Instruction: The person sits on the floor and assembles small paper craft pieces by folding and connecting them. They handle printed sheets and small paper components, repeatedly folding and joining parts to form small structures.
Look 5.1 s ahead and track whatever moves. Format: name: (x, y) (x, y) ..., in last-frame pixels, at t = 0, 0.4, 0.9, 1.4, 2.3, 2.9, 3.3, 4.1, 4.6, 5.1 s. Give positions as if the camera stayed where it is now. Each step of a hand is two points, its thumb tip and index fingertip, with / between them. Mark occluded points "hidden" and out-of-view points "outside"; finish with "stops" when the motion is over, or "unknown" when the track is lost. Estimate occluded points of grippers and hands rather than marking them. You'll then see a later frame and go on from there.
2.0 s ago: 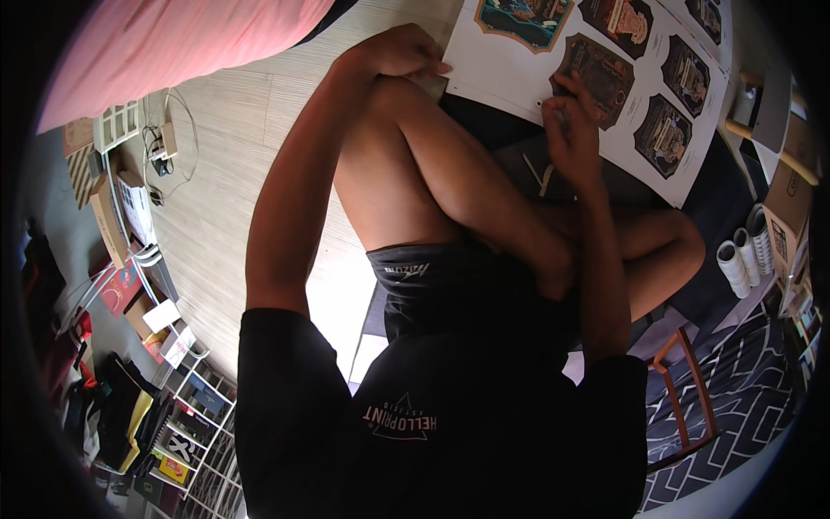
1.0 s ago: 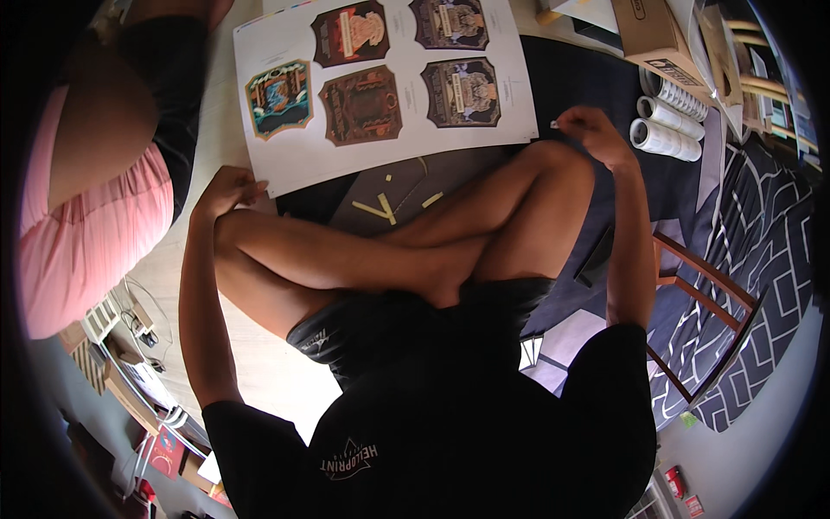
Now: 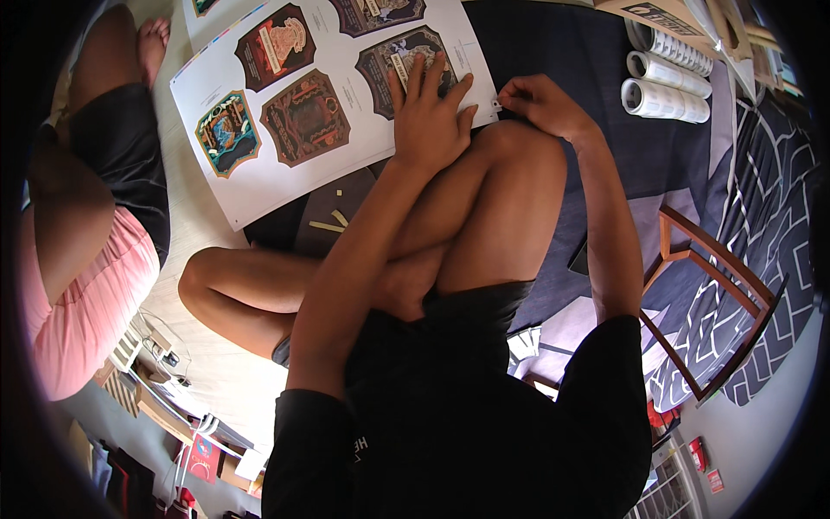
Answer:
printed sheet with five ornate labels: (324, 80) (324, 80) (324, 80) (324, 80) (312, 75) (298, 58) outside outside outside outside
small piece of black dot sticker paper: (498, 103) (496, 104) (495, 110) (502, 96) (514, 66) (529, 80) (511, 84) (495, 87) stops
left hand: (472, 108)/(471, 79) (481, 104)/(469, 77) (487, 107)/(470, 77) (488, 106)/(472, 67) (222, 166)/(196, 175) (191, 163)/(178, 170) (191, 48)/(184, 61) (199, 20)/(181, 27) (202, 16)/(202, 19) (161, 10)/(162, 16)
right hand: (503, 102)/(500, 104) (502, 104)/(500, 105) (511, 104)/(503, 104) (519, 92)/(514, 90) (526, 79)/(528, 61) (527, 87)/(536, 62) (512, 94)/(520, 71) (496, 94)/(502, 75) (493, 92)/(496, 74) (493, 93)/(494, 77)

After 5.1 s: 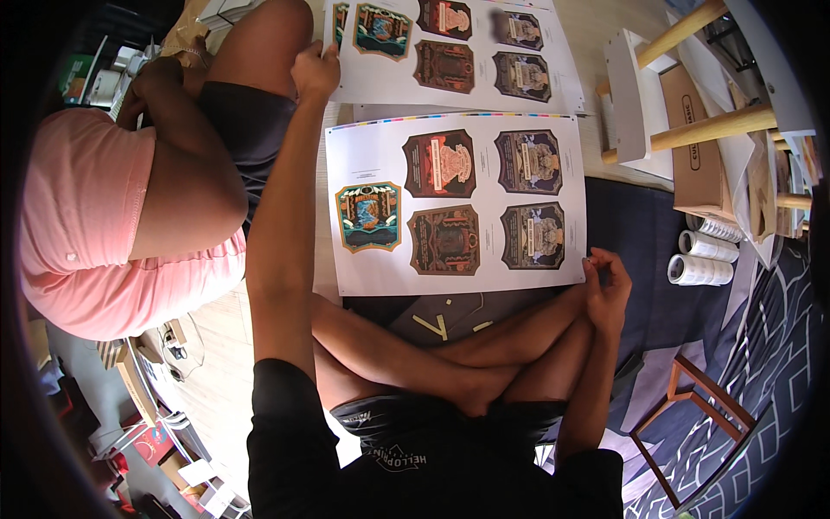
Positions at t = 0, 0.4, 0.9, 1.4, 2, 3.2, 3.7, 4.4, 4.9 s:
printed sheet with five ornate labels: (454, 42) (444, 8) outside (425, 98) (459, 192) (460, 191) (457, 193) (464, 192) (466, 187)
small piece of black dot sticker paper: (589, 258) (586, 259) (587, 258) (610, 263) (504, 261) (358, 280) (356, 280) hidden hidden
left hand: (335, 44)/(331, 50) (306, 8)/(301, 12) outside (271, 227)/(284, 220) (344, 233)/(336, 248) (346, 275)/(340, 270) (347, 284)/(338, 273) (350, 283)/(341, 268) (354, 285)/(337, 267)
right hand: (588, 263)/(592, 251) (587, 262)/(591, 251) (587, 263)/(591, 251) (609, 272)/(622, 254) (507, 272)/(512, 244) (366, 277)/(362, 270) (364, 279)/(358, 268) (362, 276)/(358, 269) (517, 264)/(517, 258)

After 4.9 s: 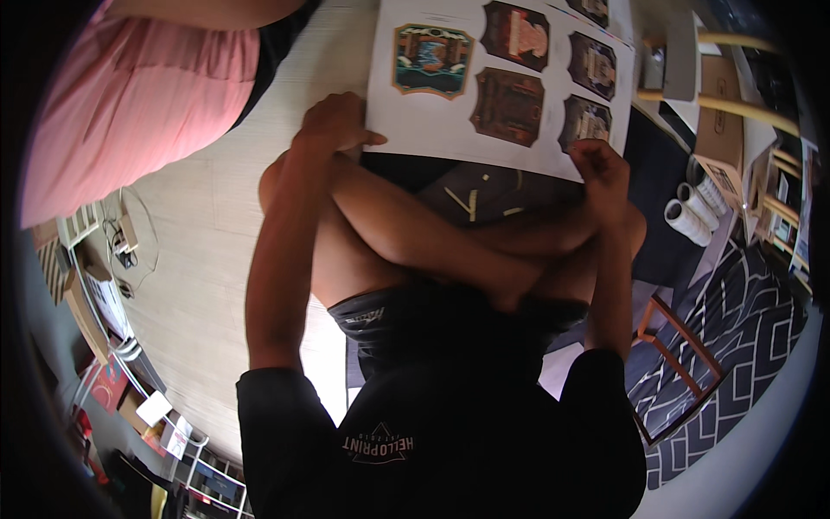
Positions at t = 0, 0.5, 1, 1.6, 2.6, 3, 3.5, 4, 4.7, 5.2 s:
left hand: (379, 145)/(357, 125) (366, 138)/(349, 98) (576, 176)/(583, 163) (589, 183)/(605, 184) (579, 182)/(605, 184) (584, 182)/(605, 183) (585, 181)/(604, 182) (589, 182)/(607, 182) (373, 82)/(363, 67) (373, 123)/(358, 115)
right hand: (572, 154)/(573, 148) (627, 179)/(624, 174) (620, 174)/(606, 182) (625, 173)/(607, 182) (628, 173)/(608, 182) (625, 174)/(608, 181) (634, 171)/(618, 173) (636, 170)/(621, 172) (602, 176)/(606, 183) (603, 169)/(618, 177)

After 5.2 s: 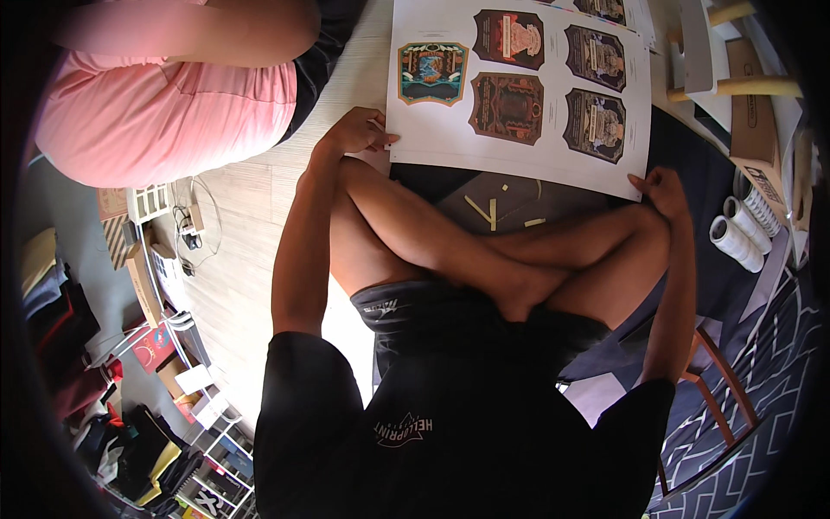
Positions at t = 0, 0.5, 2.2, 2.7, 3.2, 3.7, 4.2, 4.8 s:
printed sheet with five ornate labels: (599, 8) (599, 8) outside outside stops
left hand: (398, 139)/(388, 133) (397, 149)/(383, 140) (402, 101)/(401, 90) (407, 108)/(404, 93) (443, 128)/(439, 116) (574, 190)/(565, 183) (606, 197)/(596, 189) (609, 191)/(598, 183)
right hand: (632, 179)/(650, 188) (628, 183)/(648, 188) (551, 33)/(538, 9) (549, 21)/(543, 2) (530, 126)/(530, 111) (623, 152)/(596, 126) (667, 172)/(643, 134) (670, 169)/(640, 130)

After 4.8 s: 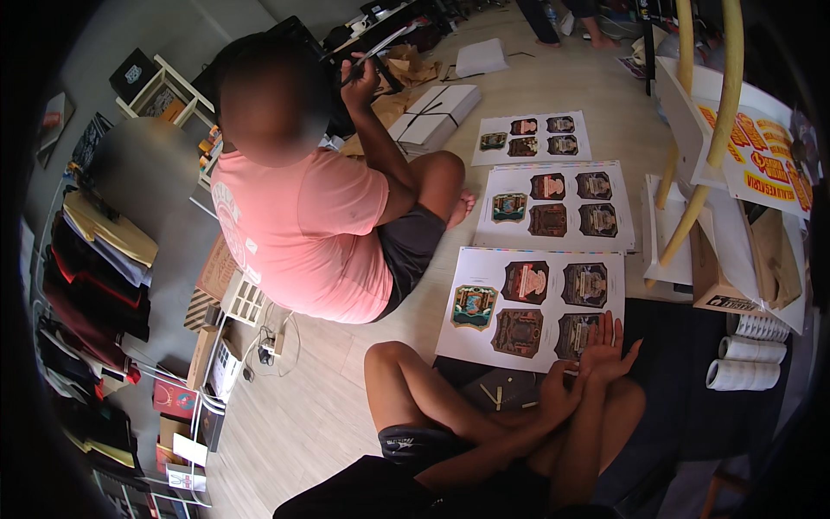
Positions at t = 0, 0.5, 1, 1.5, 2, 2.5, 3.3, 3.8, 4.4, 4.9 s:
left hand: (585, 369)/(578, 366) (587, 370)/(581, 363) (588, 369)/(581, 362) (588, 371)/(580, 368) (589, 370)/(585, 359) (591, 370)/(587, 357) (590, 362)/(579, 369) (590, 362)/(579, 370) (585, 365)/(575, 373) (559, 373)/(553, 379)
right hand: (642, 340)/(618, 320) (642, 340)/(618, 321) (642, 339)/(617, 320) (643, 340)/(617, 320) (645, 340)/(621, 319) (647, 340)/(623, 320) (640, 333)/(611, 315) (634, 329)/(605, 316) (629, 328)/(599, 317) (571, 324)/(564, 318)

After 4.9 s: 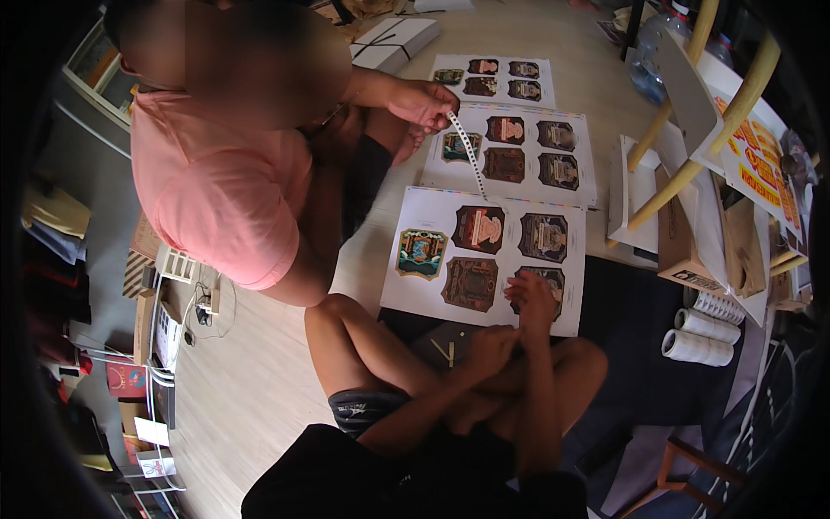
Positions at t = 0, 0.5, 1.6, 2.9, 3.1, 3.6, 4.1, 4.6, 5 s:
long yellow-backed strip of black dot stickers: (471, 153) (471, 153) (461, 271) (487, 287) (485, 290) (450, 343) (419, 321) (391, 313) (392, 307)
left hand: (518, 330)/(510, 336) (427, 355)/(411, 360) (447, 317)/(451, 322) (458, 345)/(466, 339) (461, 343)/(466, 336) (463, 292)/(474, 290) (440, 260)/(440, 244) (408, 255)/(405, 236) (370, 243)/(365, 228)
right hand: (531, 279)/(522, 271) (504, 239)/(514, 220) (485, 289)/(485, 289) (496, 301)/(497, 300) (491, 306)/(492, 305) (468, 372)/(465, 366) (466, 373)/(459, 366) (470, 365)/(464, 363) (495, 359)/(487, 359)

